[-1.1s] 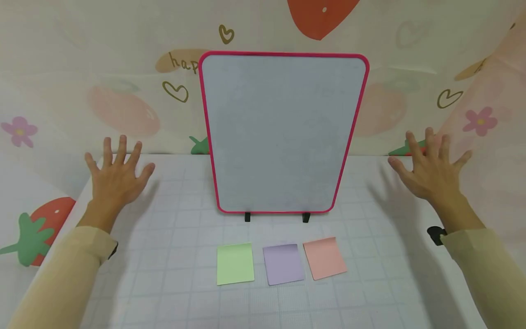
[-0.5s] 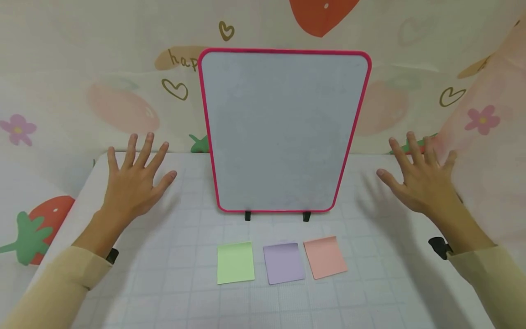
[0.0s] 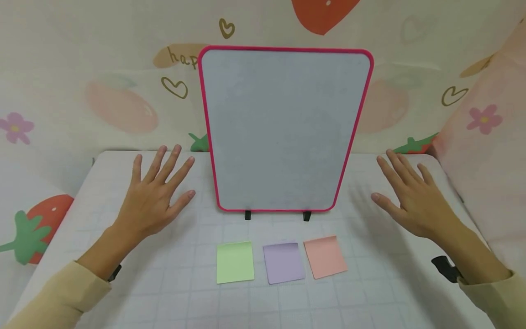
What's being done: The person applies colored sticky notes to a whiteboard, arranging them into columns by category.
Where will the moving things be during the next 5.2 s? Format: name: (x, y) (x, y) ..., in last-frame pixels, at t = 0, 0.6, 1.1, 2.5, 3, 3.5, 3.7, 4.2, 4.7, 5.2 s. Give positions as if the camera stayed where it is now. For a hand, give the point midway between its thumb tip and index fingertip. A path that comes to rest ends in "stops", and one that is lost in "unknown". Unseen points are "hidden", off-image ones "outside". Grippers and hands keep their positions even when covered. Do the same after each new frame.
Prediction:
left hand: (194, 175) (239, 205) (272, 243) (297, 268) unknown
right hand: (366, 176) (342, 209) (324, 235) (324, 255) (324, 255) (325, 254) (325, 254) (325, 252) (328, 250) (328, 248)

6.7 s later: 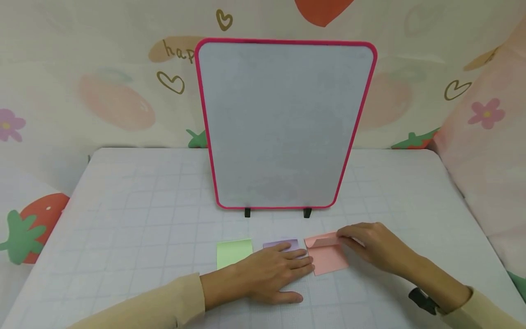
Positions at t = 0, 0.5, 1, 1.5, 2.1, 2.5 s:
pink sticky note: (323, 240) (324, 236) (326, 230) (331, 213) (325, 177) (342, 128)
right hand: (332, 235) (332, 228) (333, 221) (336, 207) (340, 177) (361, 136)

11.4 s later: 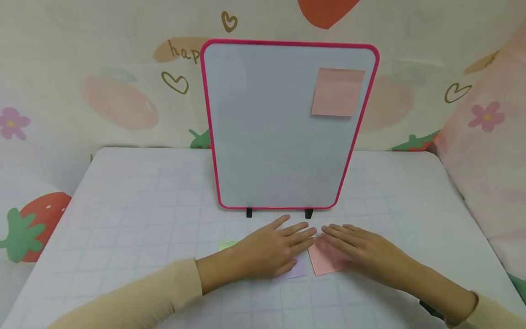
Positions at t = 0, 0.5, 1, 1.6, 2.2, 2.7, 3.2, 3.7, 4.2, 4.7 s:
pink sticky note: (326, 255) (326, 255) (326, 255) (326, 255) (325, 250) (324, 248) (325, 247) (324, 246) (324, 243) (327, 237)
left hand: (300, 243) (297, 258) unknown
right hand: (323, 244) (321, 255) (323, 253) (323, 254) (329, 255) (331, 252) (332, 253) (332, 251) (332, 244) (334, 231)

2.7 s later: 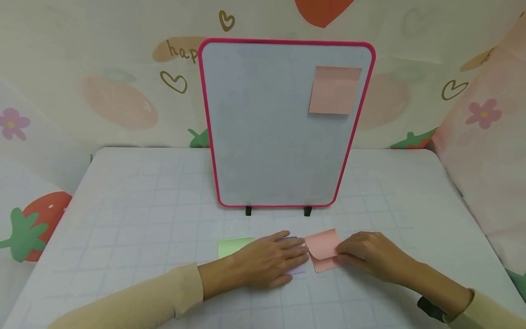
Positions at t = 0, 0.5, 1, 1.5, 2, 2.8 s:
pink sticky note: (323, 245) (324, 245) (323, 244) (323, 241) (325, 235) (330, 206)
right hand: (330, 250) (330, 250) (331, 249) (331, 241) (333, 229) (338, 204)

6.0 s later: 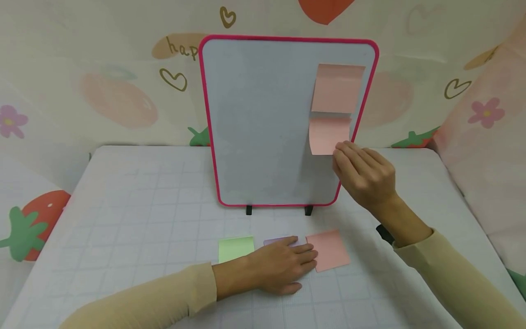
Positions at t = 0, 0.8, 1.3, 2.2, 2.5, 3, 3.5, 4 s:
left hand: (302, 266) (305, 168) (304, 146) (300, 144) (300, 144) (307, 144) (308, 151) (297, 165)
right hand: (329, 153) (329, 152) (318, 150) (323, 139) (331, 138) (329, 142) (324, 153) (323, 165)

